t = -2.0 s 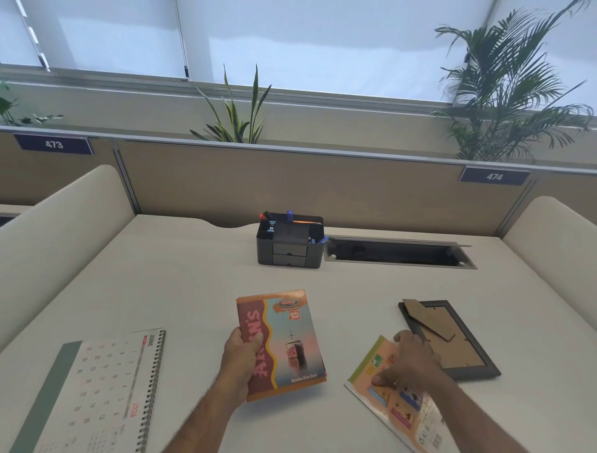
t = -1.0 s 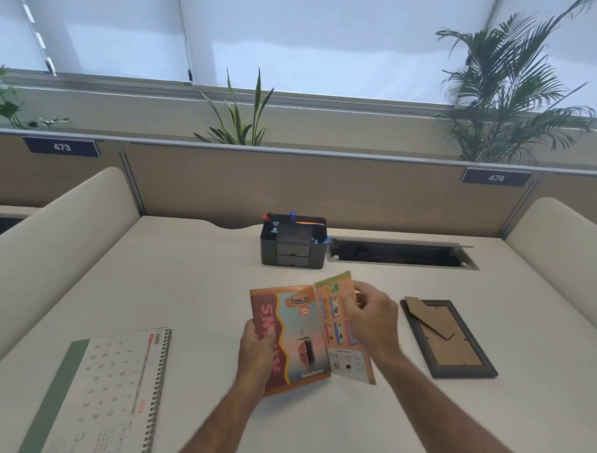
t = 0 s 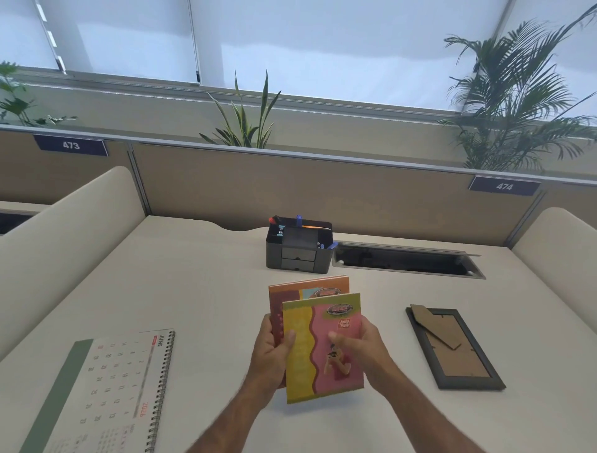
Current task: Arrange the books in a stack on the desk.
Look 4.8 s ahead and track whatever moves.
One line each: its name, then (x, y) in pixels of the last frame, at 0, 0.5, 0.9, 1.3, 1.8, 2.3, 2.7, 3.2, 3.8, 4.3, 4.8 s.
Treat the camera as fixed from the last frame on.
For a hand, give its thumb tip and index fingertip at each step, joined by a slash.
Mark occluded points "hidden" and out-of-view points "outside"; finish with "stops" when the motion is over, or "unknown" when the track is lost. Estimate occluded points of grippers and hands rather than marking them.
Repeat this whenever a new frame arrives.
pink and yellow book: (323, 346) (328, 337) (327, 335) (325, 334) (324, 332) (256, 279) (221, 246) stops
left hand: (292, 330)/(291, 316) (313, 335)/(301, 304) (305, 340)/(301, 324) (287, 355)/(284, 339) (275, 355)/(279, 336) (220, 311)/(226, 302) (190, 270)/(198, 265) (190, 259)/(197, 261) (194, 259)/(196, 260) (182, 267)/(176, 280) (110, 314)/(91, 316)
right hand: (327, 332)/(334, 319) (336, 343)/(345, 313) (335, 348)/(344, 323) (347, 360)/(341, 343) (348, 363)/(347, 350) (274, 315)/(275, 307) (233, 274)/(235, 271) (231, 267)/(232, 268) (229, 260)/(243, 262) (227, 274)/(245, 279) (184, 324)/(205, 329)

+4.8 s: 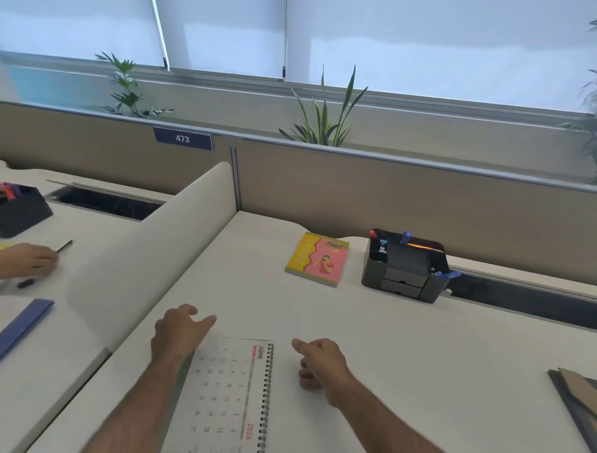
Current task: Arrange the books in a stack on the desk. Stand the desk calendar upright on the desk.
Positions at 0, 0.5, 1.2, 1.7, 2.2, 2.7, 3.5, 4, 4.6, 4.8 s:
spiral desk calendar: (222, 402) (213, 423) (316, 398) (347, 360) (366, 339) (366, 340) (364, 342) (363, 341) (352, 334) (341, 329)
left hand: (214, 316)/(196, 314) (201, 362)/(181, 356) (285, 342)/(299, 348) (276, 313)/(303, 332) (320, 337)/(301, 314) (319, 339)/(303, 328) (313, 348)/(302, 338) (304, 358)/(307, 353) (290, 353)/(296, 348) (280, 351)/(285, 348)
right hand: (291, 344)/(313, 355) (268, 373)/(263, 386) (354, 369)/(360, 326) (394, 351)/(389, 327) (404, 346)/(426, 329) (409, 354)/(424, 349) (406, 359)/(408, 341) (408, 367)/(406, 361) (399, 362)/(395, 353) (387, 358)/(383, 349)

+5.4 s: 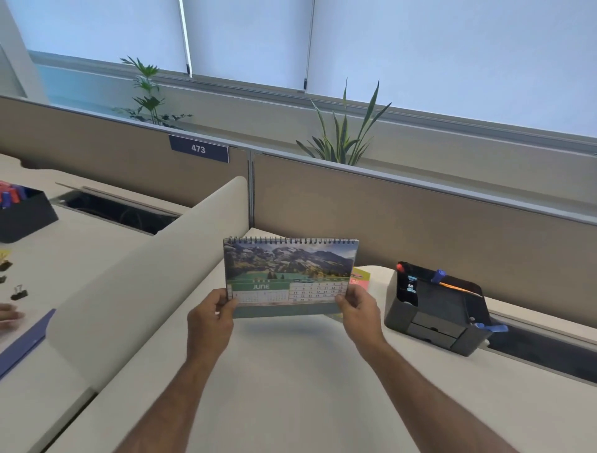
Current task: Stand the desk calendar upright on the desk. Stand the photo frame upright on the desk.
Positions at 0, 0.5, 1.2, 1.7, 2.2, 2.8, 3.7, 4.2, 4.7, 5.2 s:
spiral desk calendar: (289, 276) (259, 253) stops
left hand: (233, 301)/(235, 297) (217, 275)/(217, 271) (229, 278)/(221, 267) (266, 337)/(246, 321) outside/(372, 434) outside outside outside outside outside
right hand: (338, 297)/(334, 290) (303, 264)/(301, 261) (304, 274)/(308, 256) (339, 340)/(345, 316) outside outside outside outside outside outside

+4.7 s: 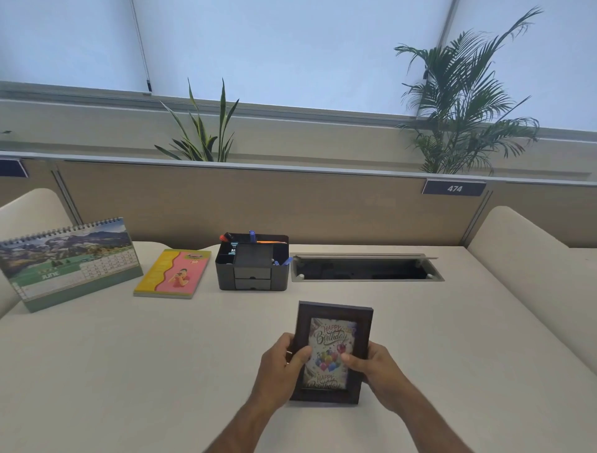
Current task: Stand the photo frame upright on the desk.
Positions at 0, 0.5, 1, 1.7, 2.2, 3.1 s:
dark photo frame: (329, 353) (333, 353) (334, 354) (476, 288) (490, 262) (478, 258)
left hand: (307, 346)/(304, 345) (309, 349)/(309, 340) (313, 347)/(311, 342) (388, 336)/(375, 316) (413, 333)/(395, 313) (412, 332)/(395, 311)
right hand: (337, 360)/(336, 346) (338, 364)/(338, 345) (357, 378)/(349, 357) (487, 311)/(487, 299) (499, 279)/(500, 271) (487, 273)/(496, 268)

